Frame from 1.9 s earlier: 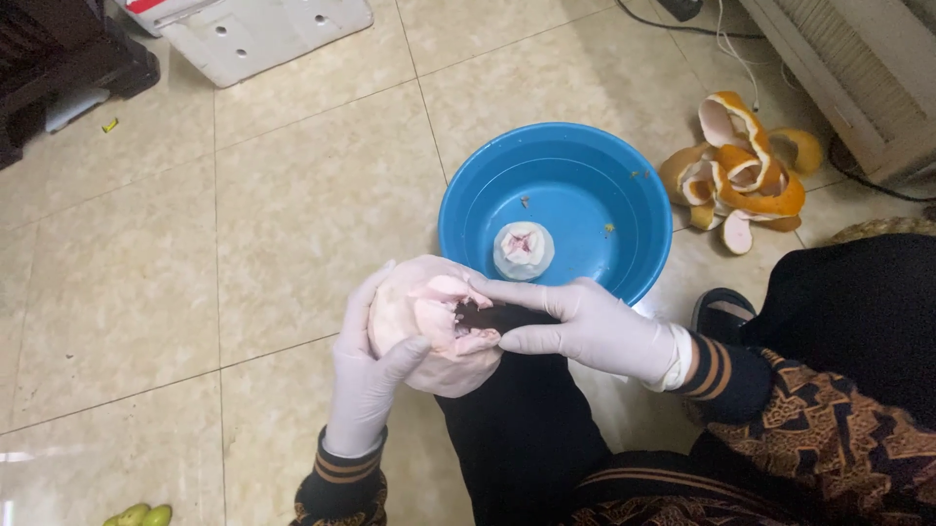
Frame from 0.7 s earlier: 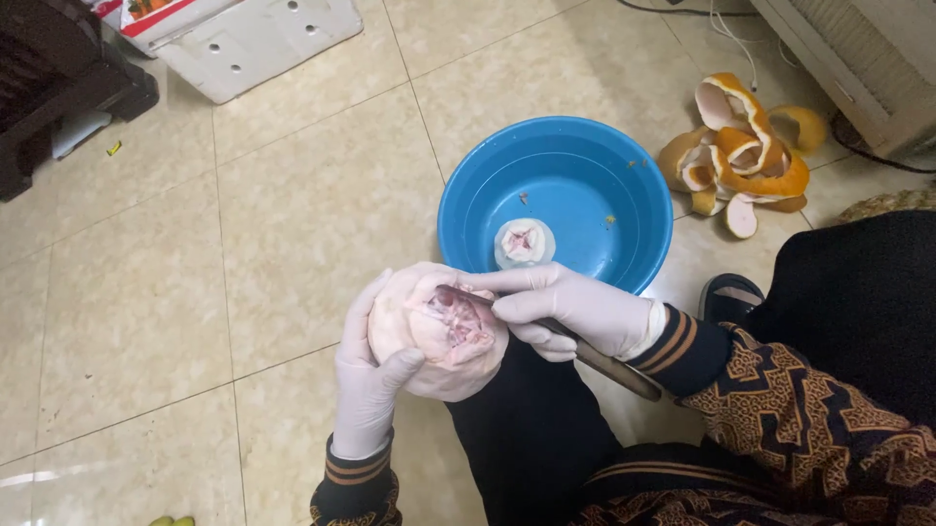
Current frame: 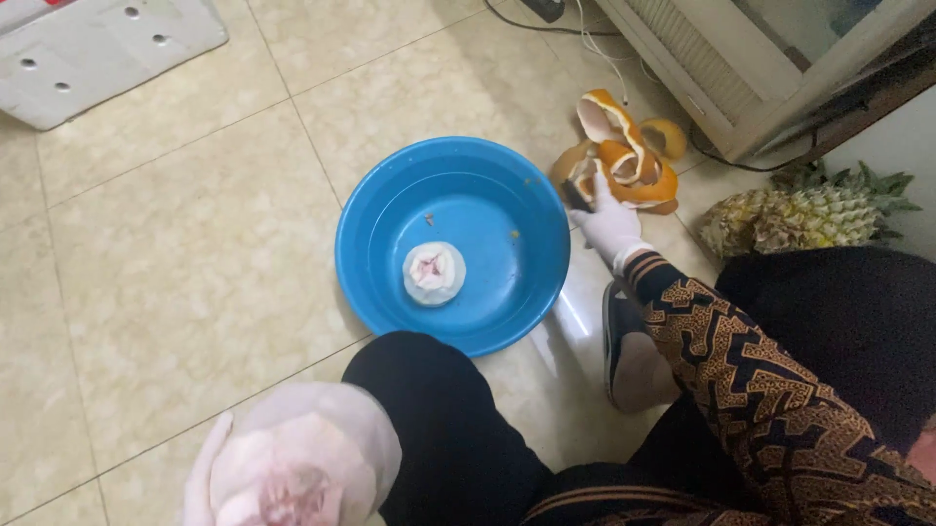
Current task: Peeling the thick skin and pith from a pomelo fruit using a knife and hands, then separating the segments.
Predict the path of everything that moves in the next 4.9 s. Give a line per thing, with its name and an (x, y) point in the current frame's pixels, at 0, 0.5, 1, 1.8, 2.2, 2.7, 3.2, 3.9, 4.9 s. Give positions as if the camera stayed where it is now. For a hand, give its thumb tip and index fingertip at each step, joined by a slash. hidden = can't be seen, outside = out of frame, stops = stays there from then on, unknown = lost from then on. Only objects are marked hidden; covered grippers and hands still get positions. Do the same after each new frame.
pomelo fruit: hidden hidden (337, 356) (351, 406) (362, 414) (339, 424) (358, 403) (380, 420) (351, 435)
dark-bladed knife: (581, 202) (530, 173) (616, 195) (588, 206) stops
pale pink pith piece: hidden hidden hidden hidden hidden hidden (323, 341) (361, 325) (414, 290)
right hand: (564, 212)/(593, 172) (517, 205)/(545, 148) (620, 153)/(666, 124) (349, 396)/(327, 374) (333, 378)/(332, 374) (350, 411)/(314, 365) (321, 352)/(327, 342) (382, 392)/(363, 373) (422, 258)/(410, 203)

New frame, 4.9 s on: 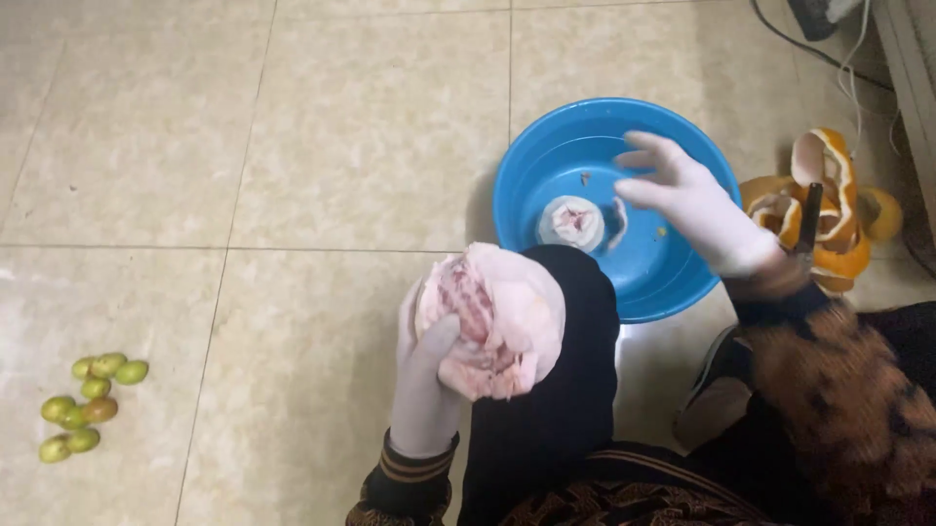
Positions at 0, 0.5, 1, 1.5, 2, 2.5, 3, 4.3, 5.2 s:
pomelo fruit: (490, 320) (482, 323) (477, 320) (483, 319) (489, 328) (505, 337) (493, 365) (492, 337) (528, 333)
pale pink pith piece: hidden hidden hidden (527, 256) (526, 262) (510, 234) (515, 285) (597, 170) (597, 170)
left hand: (449, 329)/(439, 273) (470, 334)/(438, 274) (447, 331)/(420, 275) (448, 332)/(421, 271) (463, 350)/(430, 271) (500, 376)/(447, 290) (479, 392)/(446, 301) (427, 336)/(460, 303) (583, 403)/(477, 292)
right hand: (619, 204)/(626, 148) (544, 318)/(527, 284) (532, 294)/(521, 259) (529, 267)/(526, 266) (515, 307)/(489, 251) (498, 231)/(530, 228) (514, 276)/(519, 261) (527, 391)/(527, 268) (552, 349)/(560, 272)

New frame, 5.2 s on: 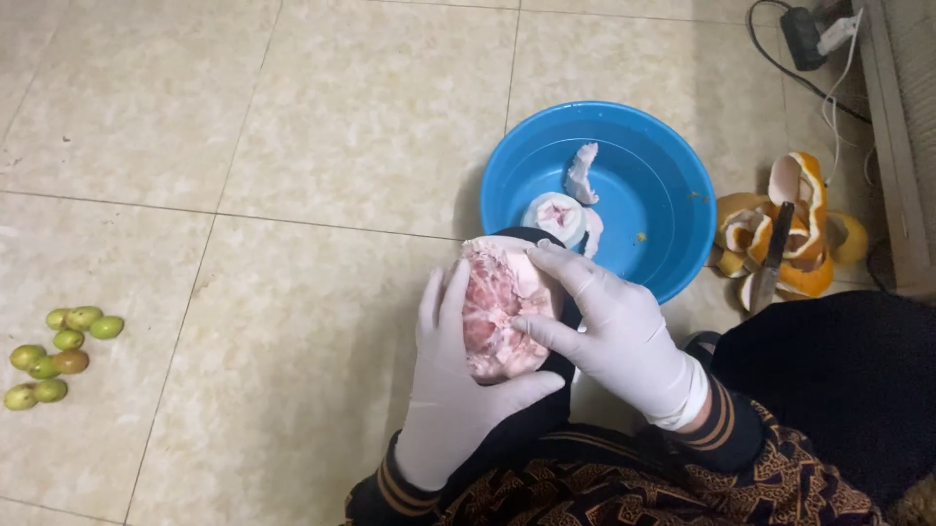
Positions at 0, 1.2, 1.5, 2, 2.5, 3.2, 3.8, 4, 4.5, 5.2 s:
pomelo fruit: (505, 310) (476, 310) (484, 317) (486, 334) (496, 355) (512, 350) (519, 363) (520, 371) (527, 396) (495, 306)
pale pink pith piece: hidden (527, 257) (530, 259) (509, 234) (486, 216) (592, 183) stops
pale pink pith piece: hidden hidden hidden hidden hidden (511, 294) (524, 282) (527, 289) (532, 170) (555, 182)
left hand: (552, 379)/(459, 266) (477, 329)/(428, 263) (492, 343)/(456, 259) (494, 362)/(448, 278) (524, 408)/(478, 314) (525, 391)/(484, 284) (538, 419)/(472, 303) (536, 426)/(494, 319) (545, 450)/(529, 384) (511, 345)/(425, 270)
right hand: (526, 327)/(540, 253) (539, 311)/(522, 243) (523, 290)/(523, 255) (512, 218)/(531, 210) (503, 179)/(520, 176) (528, 337)/(501, 278) (561, 273)/(507, 224) (534, 328)/(509, 292) (539, 159)/(542, 149) (528, 365)/(516, 258)

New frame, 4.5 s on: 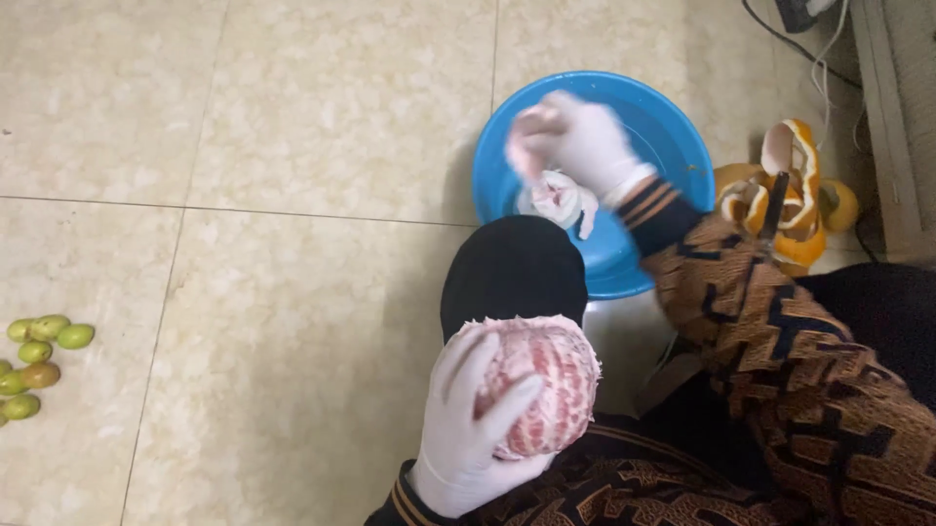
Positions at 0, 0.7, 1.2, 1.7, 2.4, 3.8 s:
pomelo fruit: (529, 387) (496, 296) (493, 302) (482, 309) (493, 306) (516, 337)
pale pink pith piece: (528, 149) (556, 159) stops
pale pink pith piece: hidden hidden (527, 267) (531, 280) (527, 249) (552, 290)
left hand: (549, 441)/(533, 376) (514, 337)/(420, 258) (504, 312)/(454, 248) (483, 320)/(427, 261) (483, 309)/(452, 260) (521, 374)/(476, 285)
right hand: (535, 137)/(538, 127) (532, 356)/(517, 244) (538, 290)/(531, 271) (533, 333)/(527, 267) (541, 261)/(544, 250) (539, 270)/(542, 265)

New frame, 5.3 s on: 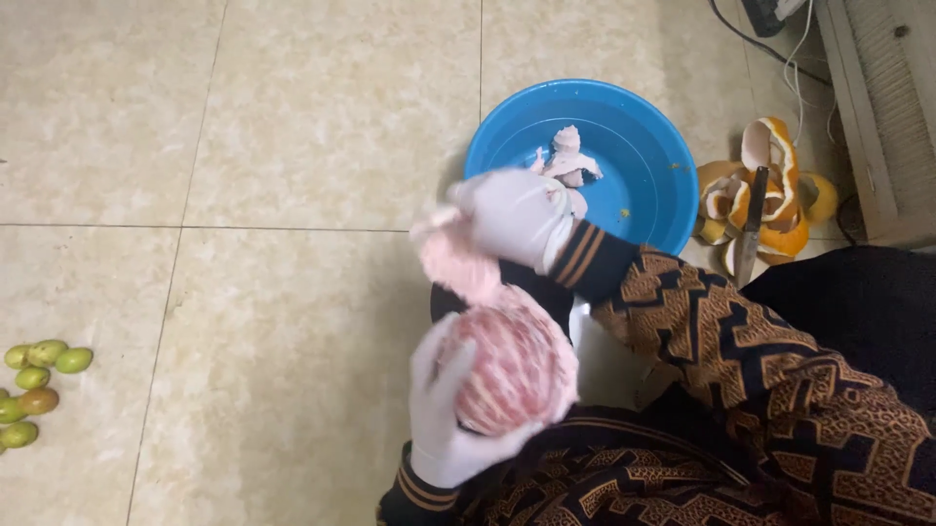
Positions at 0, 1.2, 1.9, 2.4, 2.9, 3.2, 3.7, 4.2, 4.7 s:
pomelo fruit: (509, 365) (462, 294) (461, 292) (460, 290) (461, 296) (464, 297) (463, 295) (466, 292) (453, 284)
pale pink pith piece: (456, 257) (628, 210) stops
left hand: (542, 416)/(480, 341) (470, 316)/(402, 275) (445, 307)/(401, 271) (443, 310)/(398, 271) (439, 312)/(400, 272) (450, 312)/(402, 271) (446, 308)/(402, 266) (455, 311)/(403, 266) (428, 311)/(383, 258)
right hand: (462, 228)/(476, 216) (523, 291)/(533, 278) (517, 277)/(511, 247) (523, 297)/(509, 243) (527, 287)/(506, 255) (529, 298)/(509, 260) (538, 280)/(511, 252) (513, 247)/(507, 251) (536, 283)/(513, 215)

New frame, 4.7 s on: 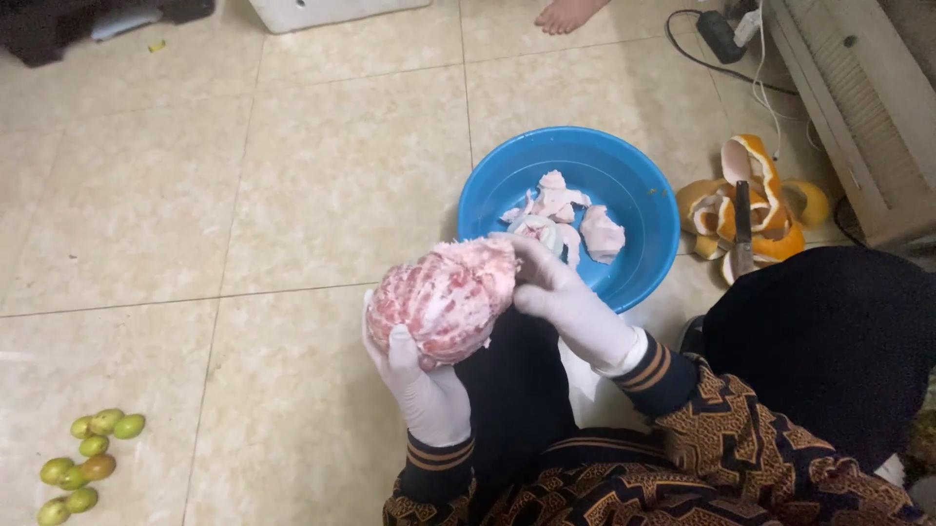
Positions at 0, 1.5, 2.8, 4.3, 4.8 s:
pomelo fruit: (436, 307) (442, 300) (541, 240) (555, 251) (555, 248)
pale pink pith piece: (488, 260) (603, 168) hidden (589, 200) (589, 200)
left hand: (412, 331)/(376, 291) (417, 261)/(437, 231) (543, 243)/(505, 194) (569, 268)/(533, 209) (569, 260)/(541, 199)
right hand: (507, 299)/(485, 242) (591, 168)/(604, 158) (571, 271)/(589, 170) (578, 267)/(555, 212) (573, 254)/(554, 212)

